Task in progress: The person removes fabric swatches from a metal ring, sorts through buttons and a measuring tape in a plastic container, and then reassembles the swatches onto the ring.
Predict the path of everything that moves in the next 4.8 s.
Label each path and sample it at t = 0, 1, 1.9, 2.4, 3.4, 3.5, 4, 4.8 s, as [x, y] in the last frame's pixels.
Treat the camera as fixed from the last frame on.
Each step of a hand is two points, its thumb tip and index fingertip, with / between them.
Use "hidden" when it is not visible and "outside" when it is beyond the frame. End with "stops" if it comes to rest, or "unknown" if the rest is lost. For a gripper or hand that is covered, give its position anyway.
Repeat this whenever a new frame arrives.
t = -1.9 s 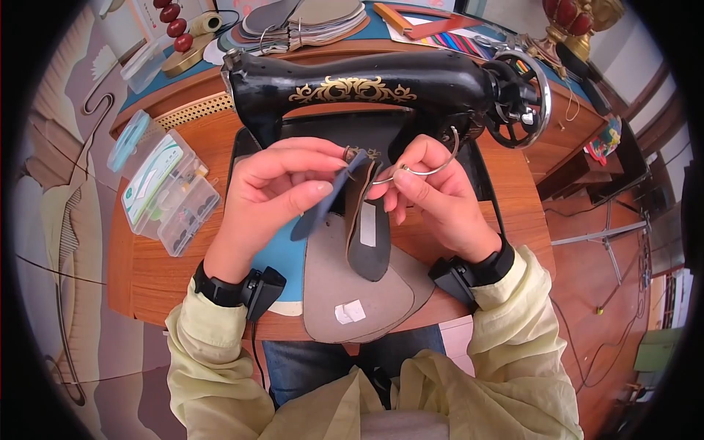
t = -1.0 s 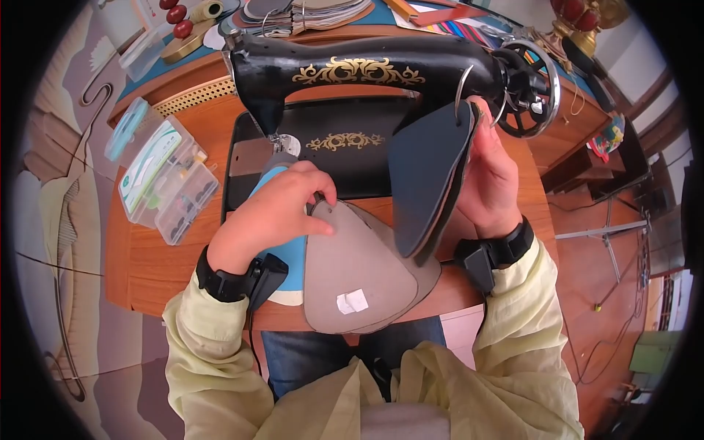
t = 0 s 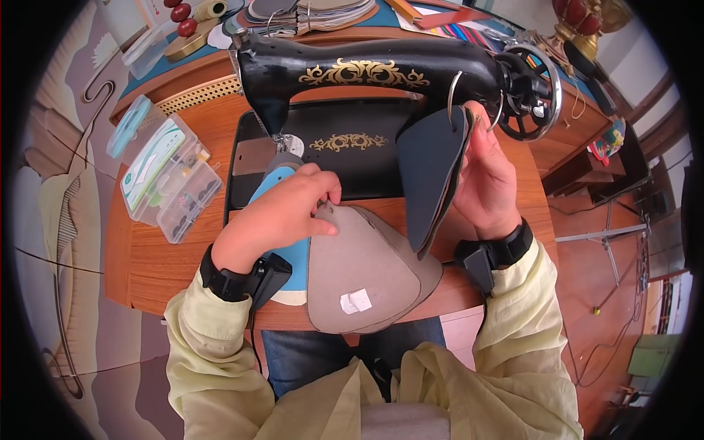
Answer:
metal ring with fabric swatches: [442, 170] [441, 173] [437, 175] [407, 205] [389, 209] [392, 204] [445, 185] [448, 181]
navy fabric swatch: [427, 176] [426, 178] [422, 179] [400, 207] hidden hidden hidden hidden
light taupe swatch with white label: [357, 272] [357, 261] [345, 214] [347, 204] [352, 222] [363, 220] [439, 188] [442, 183]
taupe swatch with two holes: [425, 277] [425, 277] [425, 277] [425, 277] [425, 277] [425, 277] [425, 277] [363, 221]
left hand: [331, 232]/[332, 202] [334, 210]/[330, 192] [320, 139]/[322, 133] [322, 149]/[318, 113] [331, 158]/[341, 108] [348, 173]/[356, 120] [336, 237]/[336, 203] [350, 169]/[350, 176]
right hand: [484, 122]/[472, 120] [484, 123]/[471, 124] [478, 122]/[468, 125] [440, 162]/[433, 169] [420, 160]/[416, 164] [431, 156]/[426, 157] [490, 130]/[475, 129] [488, 131]/[474, 132]

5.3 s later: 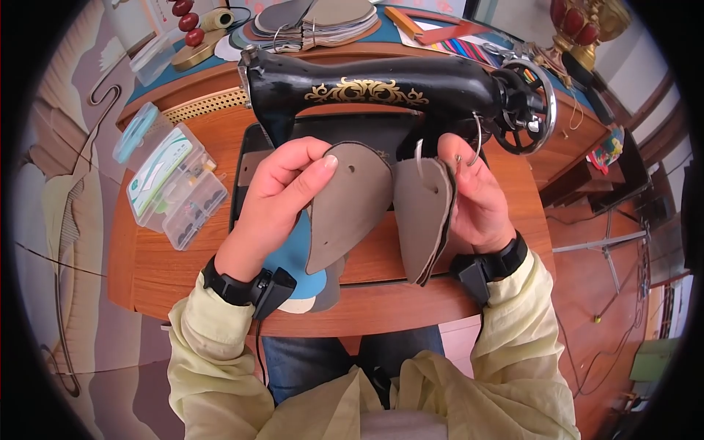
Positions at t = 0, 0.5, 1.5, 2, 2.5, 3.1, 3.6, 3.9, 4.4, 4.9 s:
metal ring with fabric swatches: [427, 209] [397, 229] [396, 208] [409, 203] [415, 203] [406, 211] [384, 226] stops
light taupe swatch with white label: [419, 217] [391, 236] hidden hidden hidden hidden hidden hidden hidden hidden
taupe swatch with two holes: [347, 203] [345, 208] [387, 215] [399, 208] [418, 207] [406, 213] [385, 226] [379, 228] [381, 228] hidden
blue fabric swatch: [293, 253] [293, 253] [293, 253] [293, 253] [294, 248] [365, 186] [376, 200] [368, 201] [380, 208] [379, 226]
left hand: [327, 163]/[338, 160] [332, 177]/[339, 159] [351, 212]/[368, 190] [284, 202]/[273, 181] [279, 195]/[276, 173] [308, 185]/[320, 176] [319, 192]/[331, 171] [321, 200]/[343, 174] [331, 198]/[347, 167] [350, 213]/[362, 194]
right hand: [461, 162]/[449, 164] [427, 183]/[420, 190] [445, 156]/[438, 155] [457, 150]/[447, 153] [462, 151]/[452, 152] [450, 168]/[440, 168] [419, 190]/[412, 197] [414, 189]/[409, 198] [416, 186]/[410, 192] [425, 184]/[420, 184]

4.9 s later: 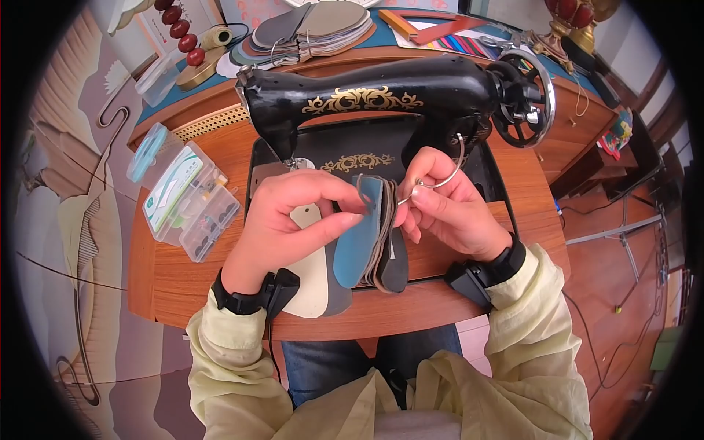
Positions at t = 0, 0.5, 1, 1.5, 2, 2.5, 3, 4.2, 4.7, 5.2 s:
metal ring with fabric swatches: [382, 229] [408, 215] [403, 216] [396, 224] [388, 233] [384, 243] [383, 243] [388, 224] [383, 219] [383, 225]
blue fabric swatch: [359, 233] [397, 220] [391, 220] [385, 228] [378, 238] [374, 247] [372, 249] hidden hidden hidden
cream fabric swatch: [304, 267] [304, 267] [304, 267] [304, 251] [335, 220] [347, 236] [353, 235] [375, 227] [357, 226] [350, 233]
dark gray fabric swatch: [338, 295] [338, 295] [338, 295] [338, 295] [338, 295] [338, 295] [338, 295] [314, 261] [312, 259] [303, 223]
left hand: [351, 219]/[361, 201] [305, 222]/[299, 198] [302, 219]/[298, 197] [300, 208]/[306, 199] [314, 202]/[310, 191] [327, 213]/[335, 211] [339, 223]/[350, 180] [315, 217]/[308, 200] [313, 189]/[312, 184] [309, 168]/[319, 164]
right hand: [421, 186]/[417, 187] [449, 163]/[439, 164] [446, 165]/[437, 164] unknown

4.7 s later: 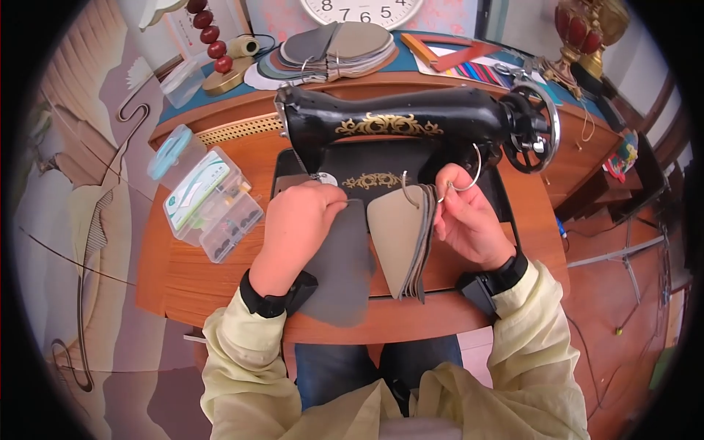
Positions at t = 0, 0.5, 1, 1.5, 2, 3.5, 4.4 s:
metal ring with fabric swatches: [405, 233] [404, 238] [396, 261] [397, 257] [389, 264] [432, 238] [439, 246]
cream fabric swatch: [393, 235] [394, 239] [383, 271] hidden hidden hidden hidden
dark gray fabric swatch: [336, 266] [340, 232] [354, 263] [363, 270] [362, 277] [419, 240] hidden
olive brown fabric swatch: hidden [320, 283] [320, 283] [320, 283] [320, 283] [320, 283] [395, 240]
left hand: [340, 203]/[339, 198] [344, 184]/[352, 180] [370, 215]/[383, 212] [386, 226]/[394, 196] [394, 234]/[403, 218] [344, 246]/[334, 212] [403, 194]/[413, 201]
right hand: [454, 189]/[443, 191] [447, 191]/[439, 193] [425, 220]/[419, 222] [424, 217]/[422, 215] [427, 226]/[429, 221] [468, 192]/[463, 189] [457, 208]/[453, 210]

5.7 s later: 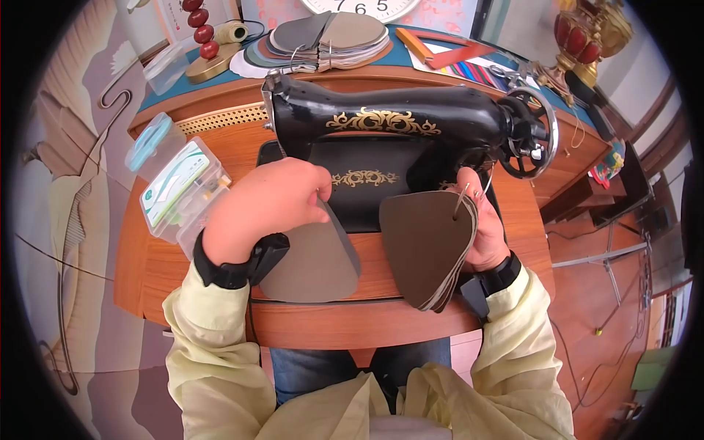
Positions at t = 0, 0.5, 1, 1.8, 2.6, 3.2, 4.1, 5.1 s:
olive brown fabric swatch: [422, 244] [418, 250] [421, 248] [426, 262] [420, 260] hidden hidden hidden
gray-brown fabric swatch: [312, 260] [318, 258] [355, 229] [409, 246] [418, 234] [411, 247] stops
slate gray swatch with white label: [352, 255] [352, 255] [352, 255] [352, 255] [352, 255] [352, 255] [352, 255] [365, 217]
left hand: [318, 215]/[316, 196] [306, 223]/[314, 194] [328, 196]/[345, 194] [388, 206]/[424, 196] [402, 202]/[439, 179] [413, 221]/[426, 195] [323, 231]/[328, 203] [345, 191]/[364, 196]
right hand: [476, 202]/[468, 199] [472, 207]/[465, 204] [469, 204]/[462, 204] [455, 208]/[450, 214] [454, 202]/[448, 210] [461, 205]/[456, 205] [460, 210]/[456, 206] [460, 203]/[451, 204]

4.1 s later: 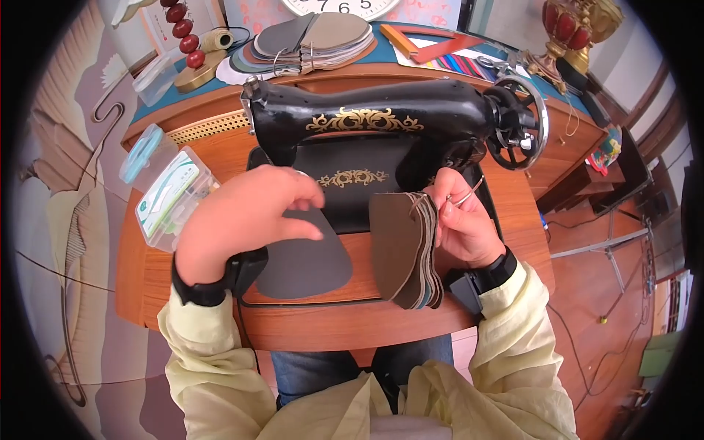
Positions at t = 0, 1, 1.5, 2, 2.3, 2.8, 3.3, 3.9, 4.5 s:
metal ring with fabric swatches: [408, 245] [411, 247] [413, 245] [414, 246] [414, 248] [412, 246] [411, 240] [398, 221] [407, 228]
gray-brown fabric swatch: [394, 242] [398, 244] [399, 246] [400, 247] [399, 249] [400, 268] hidden hidden hidden
slate gray swatch with white label: [308, 257] [346, 218] [354, 222] [352, 224] [347, 227] [379, 236] [395, 244] [384, 226] [389, 235]
left hand: [309, 234]/[313, 205] [325, 193]/[343, 197] [330, 211]/[347, 210] [316, 217]/[334, 225] [322, 210]/[333, 222] [331, 238]/[347, 249] [396, 211]/[397, 198] [389, 171]/[391, 167] [397, 192]/[401, 184]
right hand: [445, 205]/[441, 201] [445, 199]/[437, 200] [445, 187]/[437, 194] [445, 185]/[437, 193] [443, 187]/[437, 197] [443, 193]/[438, 199] [451, 195]/[440, 191] [482, 191]/[443, 152] [483, 186]/[449, 206]

